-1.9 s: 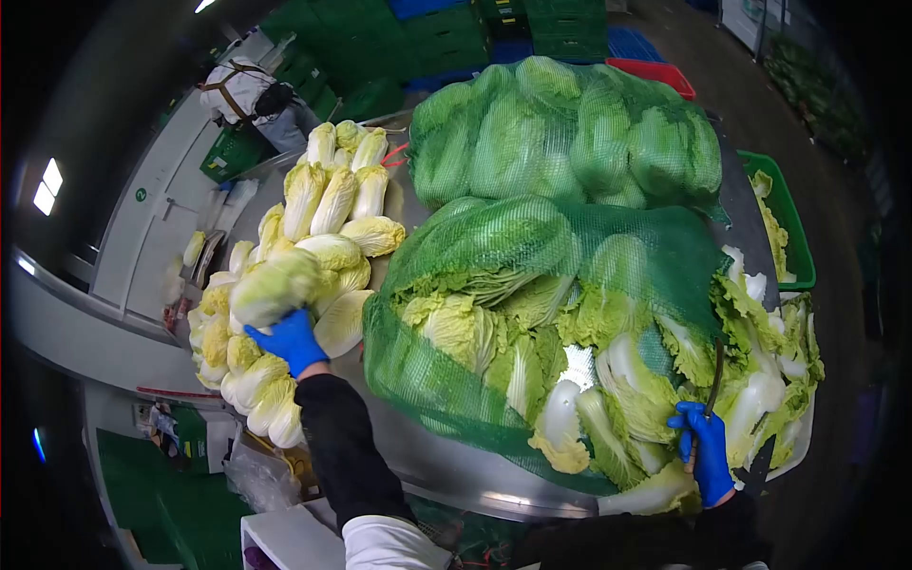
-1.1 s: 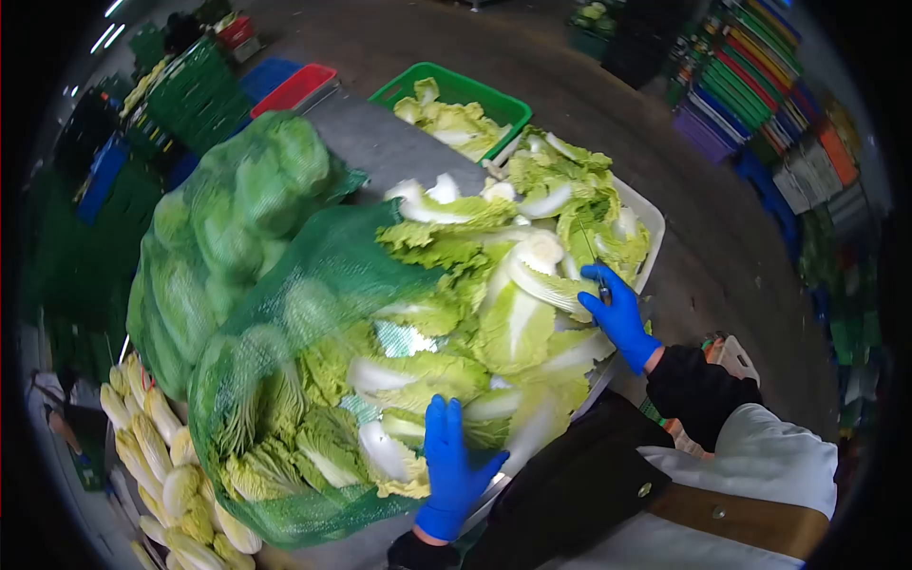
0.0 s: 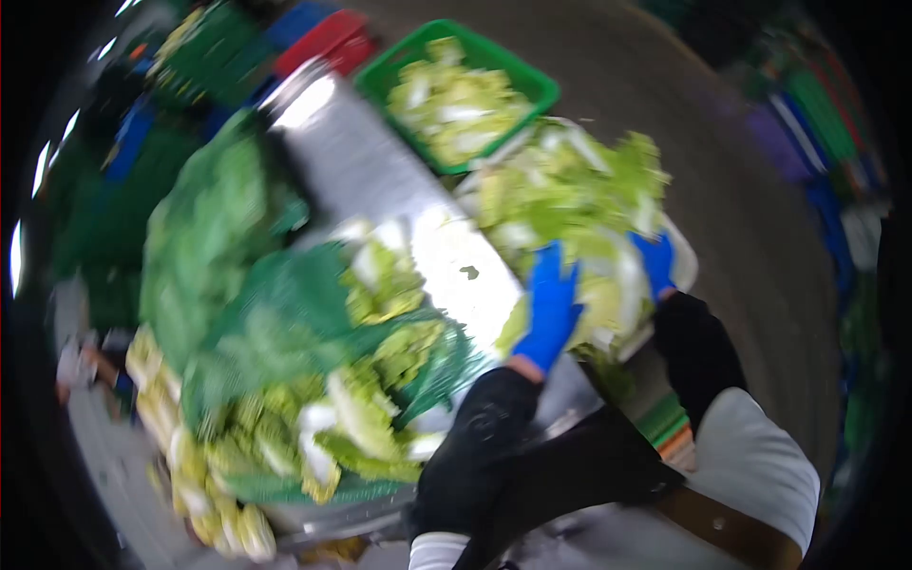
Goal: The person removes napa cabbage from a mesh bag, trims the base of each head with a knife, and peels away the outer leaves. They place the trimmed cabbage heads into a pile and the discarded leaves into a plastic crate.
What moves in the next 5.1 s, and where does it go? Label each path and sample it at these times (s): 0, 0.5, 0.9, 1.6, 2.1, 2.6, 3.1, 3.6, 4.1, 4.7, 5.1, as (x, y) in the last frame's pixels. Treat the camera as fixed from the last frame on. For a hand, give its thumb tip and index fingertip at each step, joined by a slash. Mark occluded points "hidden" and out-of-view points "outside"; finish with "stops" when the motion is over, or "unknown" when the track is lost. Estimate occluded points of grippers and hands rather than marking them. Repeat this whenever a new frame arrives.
curved knife: hidden hidden hidden hidden (517, 418) (509, 403) (520, 394) (466, 407) (454, 419) (449, 402) (449, 402)
napa cabbage head: (275, 345) (275, 345) (276, 331) (344, 462) (463, 415) (461, 409) (439, 407) (445, 426) (439, 449) (440, 441) (443, 433)
left hand: (582, 304)/(578, 257) (310, 407)/(295, 399) (285, 338)/(254, 335) (369, 496)/(305, 451) (476, 446)/(433, 400) (470, 440)/(431, 396) (453, 437)/(415, 396) (456, 467)/(406, 410) (407, 447)/(344, 418) (438, 465)/(399, 437) (396, 452)/(363, 439)
right hand: (632, 235)/(637, 233) (644, 365)/(641, 366) (645, 345)/(644, 344) (600, 338)/(607, 320) (516, 427)/(520, 420) (509, 413)/(517, 406) (535, 416)/(541, 405) (452, 435)/(449, 396) (439, 462)/(442, 406) (436, 435)/(437, 398) (432, 438)/(441, 396)

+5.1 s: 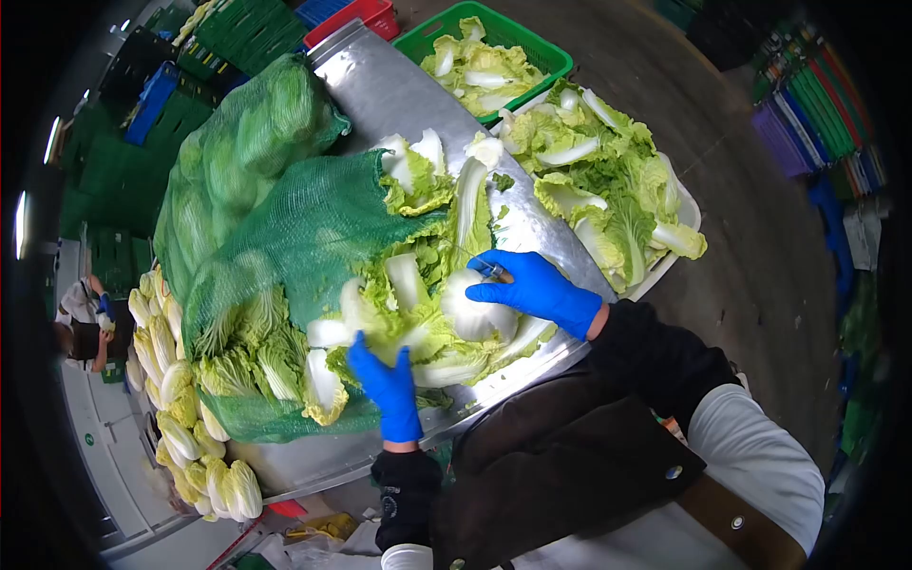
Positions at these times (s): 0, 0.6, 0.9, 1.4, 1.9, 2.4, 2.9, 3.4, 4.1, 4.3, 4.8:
curved knife: (487, 266) (461, 279) (463, 233) (467, 238) (447, 297) (478, 302) (445, 291) (446, 302) (399, 294) (386, 308) (436, 311)
napa cabbage head: (477, 309) (453, 322) (437, 354) (460, 371) (468, 358) (431, 328) (429, 327) (240, 419) (213, 415) stops
left hand: (419, 350)/(385, 333) (462, 338)/(414, 279) (377, 340)/(419, 297) (399, 350)/(461, 309) (434, 336)/(450, 309) (329, 358)/(379, 302) (340, 353)/(365, 310) (203, 456)/(199, 429) (177, 390)/(186, 378) (258, 353)/(261, 334) (230, 314)/(185, 287)
right hand: (470, 300)/(477, 269) (475, 318)/(459, 277) (475, 272)/(477, 227) (493, 265)/(490, 236) (466, 331)/(456, 293) (468, 356)/(445, 279) (445, 345)/(439, 327) (437, 326)/(434, 322) (395, 331)/(398, 323) (384, 342)/(386, 335) (429, 349)/(430, 339)

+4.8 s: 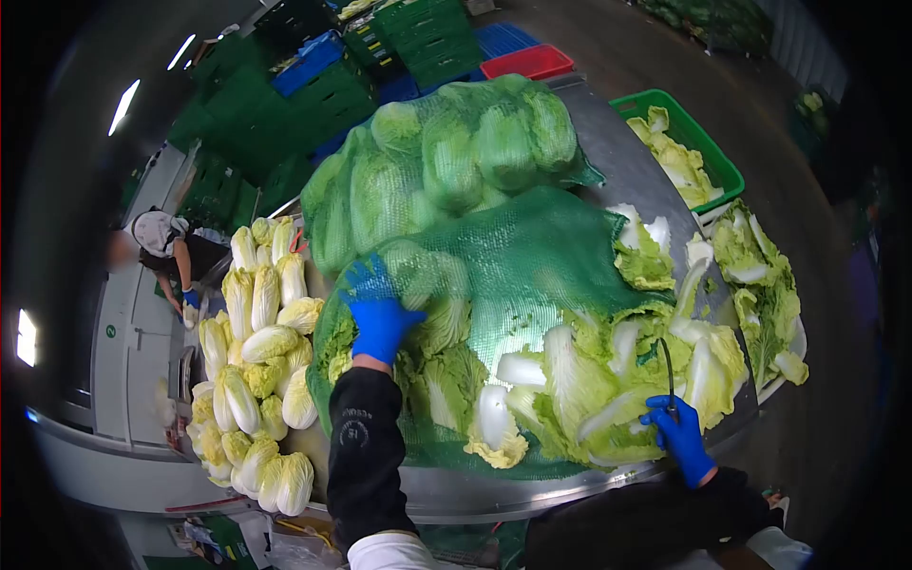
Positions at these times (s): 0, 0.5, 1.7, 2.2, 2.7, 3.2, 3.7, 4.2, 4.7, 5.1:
curved knife: (670, 382) (681, 387) (706, 385) (702, 303) (701, 302) (621, 355) (610, 372) (697, 351) (710, 357) (708, 358)
large napa cabbage head: (420, 292) (420, 298) (534, 370) (613, 405) (613, 393) (583, 368) (580, 382) (611, 391) stops
left hand: (419, 313)/(373, 259) (405, 274)/(387, 265) (555, 435)/(568, 342) (625, 454)/(618, 396) (625, 442)/(609, 387) (627, 418)/(614, 390) (619, 399)/(618, 409) (622, 441)/(602, 379) stops
right hand: (655, 414)/(651, 405) (665, 422)/(662, 414) (695, 414)/(690, 404) (697, 342)/(688, 334) (687, 341)/(678, 330) (622, 399)/(609, 389) (615, 413)/(610, 413) (682, 395)/(674, 382) (696, 387)/(692, 387) (695, 383)/(693, 383)

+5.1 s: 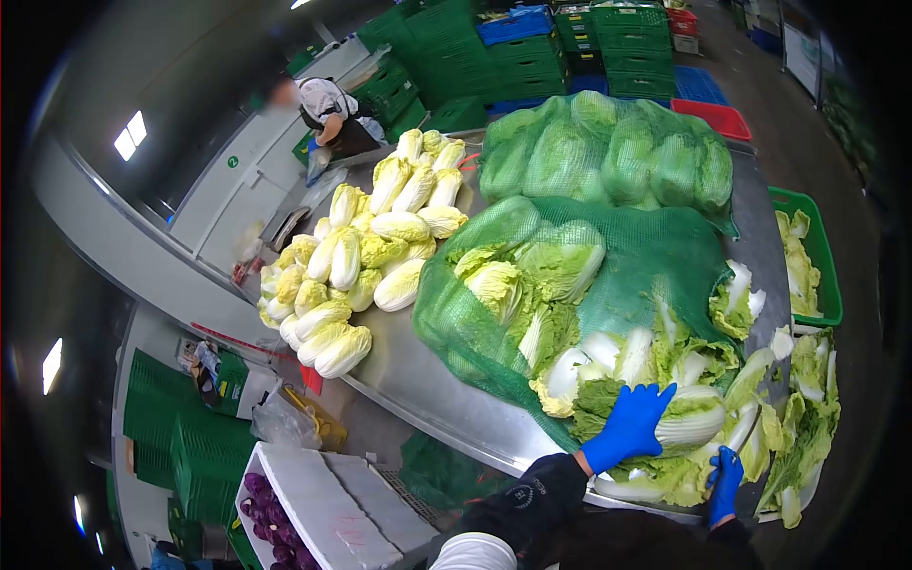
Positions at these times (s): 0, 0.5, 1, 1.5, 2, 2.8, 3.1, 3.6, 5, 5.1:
curved knife: (745, 436) (745, 435) (745, 434) (744, 433) (725, 450) (718, 444) (715, 439) (715, 443) (702, 426) (705, 430)
large napa cabbage head: (661, 415) (665, 421) (665, 422) (663, 422) (675, 422) (684, 415) (684, 413) (683, 412) (674, 401) (679, 405)
left hand: (654, 450)/(671, 384) (656, 453)/(674, 388) (654, 455)/(675, 390) (656, 454)/(674, 389) (655, 455)/(675, 394) (652, 444)/(671, 382) (651, 444)/(670, 380) (649, 442)/(669, 380) (656, 416)/(655, 362) (658, 427)/(663, 365)
right hand: (725, 452)/(722, 452) (722, 452)/(720, 452) (721, 451)/(719, 451) (722, 452)/(720, 451) (711, 464)/(718, 456) (713, 451)/(715, 449) (710, 448)/(713, 448) (711, 447)/(713, 450) (696, 424)/(690, 426) (696, 431)/(695, 428)

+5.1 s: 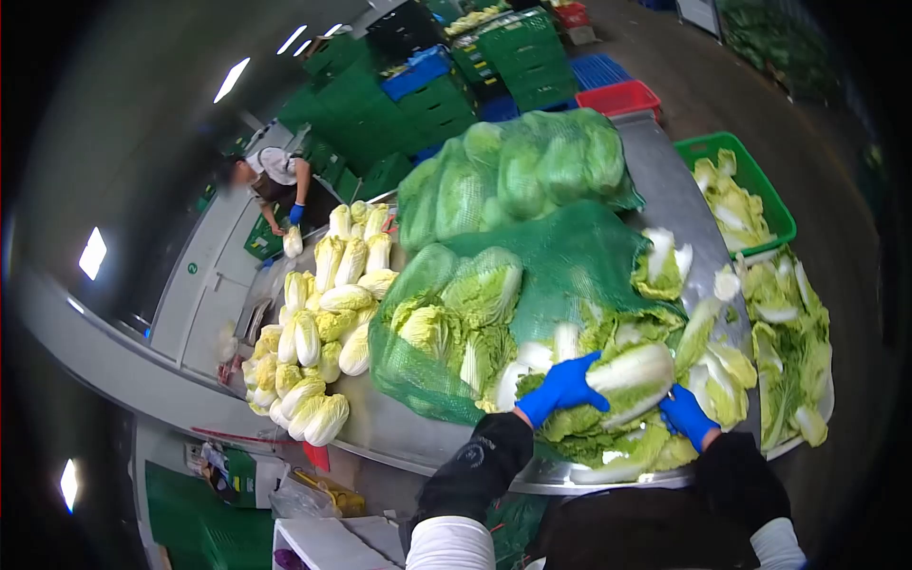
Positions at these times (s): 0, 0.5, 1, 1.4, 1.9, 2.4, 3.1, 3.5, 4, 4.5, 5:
curved knife: (667, 395) (705, 365) (699, 352) (675, 372) (673, 348) (657, 352) (677, 343) (660, 365) (660, 373) (671, 352) (713, 355)
large napa cabbage head: (621, 382) (652, 373) (641, 384) (637, 377) (641, 372) (634, 391) (637, 380) (619, 400) (622, 400) (651, 380) (616, 357)
cabbage base with broad leaves: hidden hidden (673, 335) (710, 315) stops
left hand: (604, 409)/(595, 351) (630, 423)/(615, 357) (639, 382)/(609, 337) (630, 367)/(614, 332) (518, 344)/(481, 328) (605, 339)/(582, 301) (592, 375)/(587, 343) (604, 355)/(605, 343) (611, 357)/(612, 337) (651, 403)/(658, 344) (613, 381)/(578, 321)
right hand: (656, 399)/(657, 396) (702, 385)/(707, 331) (700, 371)/(699, 334) (660, 388)/(670, 353) (656, 358)/(662, 340) (642, 393)/(651, 370) (650, 375)/(670, 351) (633, 397)/(653, 362) (635, 400)/(654, 356) (657, 401)/(672, 352) (694, 365)/(713, 345)

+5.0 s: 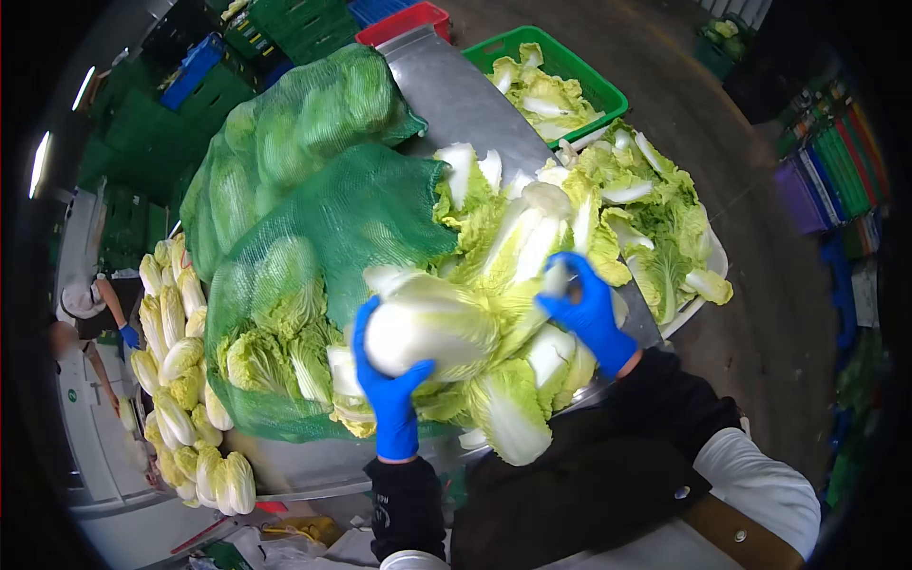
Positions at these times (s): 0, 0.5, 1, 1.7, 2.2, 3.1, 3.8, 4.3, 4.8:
curved knife: (559, 278) (505, 284) (477, 335) (510, 335) (534, 330) (482, 302) (510, 372) (407, 375) (433, 279)
large napa cabbage head: (429, 333) (377, 351) (401, 341) (448, 343) (440, 345) (485, 375) (406, 359) (374, 376) (388, 427)
pale yellow cabbage leaf: hidden hidden hidden hidden hidden hidden hidden (374, 346) (388, 239)
left hand: (434, 366)/(367, 308) (319, 386)/(319, 340) (345, 365)/(356, 330) (408, 356)/(399, 327) (351, 375)/(396, 319) (430, 380)/(445, 342) (327, 436)/(351, 358) (318, 388)/(340, 347) (341, 434)/(373, 379)
right hand: (538, 299)/(554, 265) (478, 397)/(469, 293) (501, 391)/(485, 352) (509, 360)/(509, 328) (512, 377)/(503, 317) (513, 356)/(493, 303) (502, 431)/(472, 335) (436, 409)/(433, 364) (463, 246)/(430, 236)

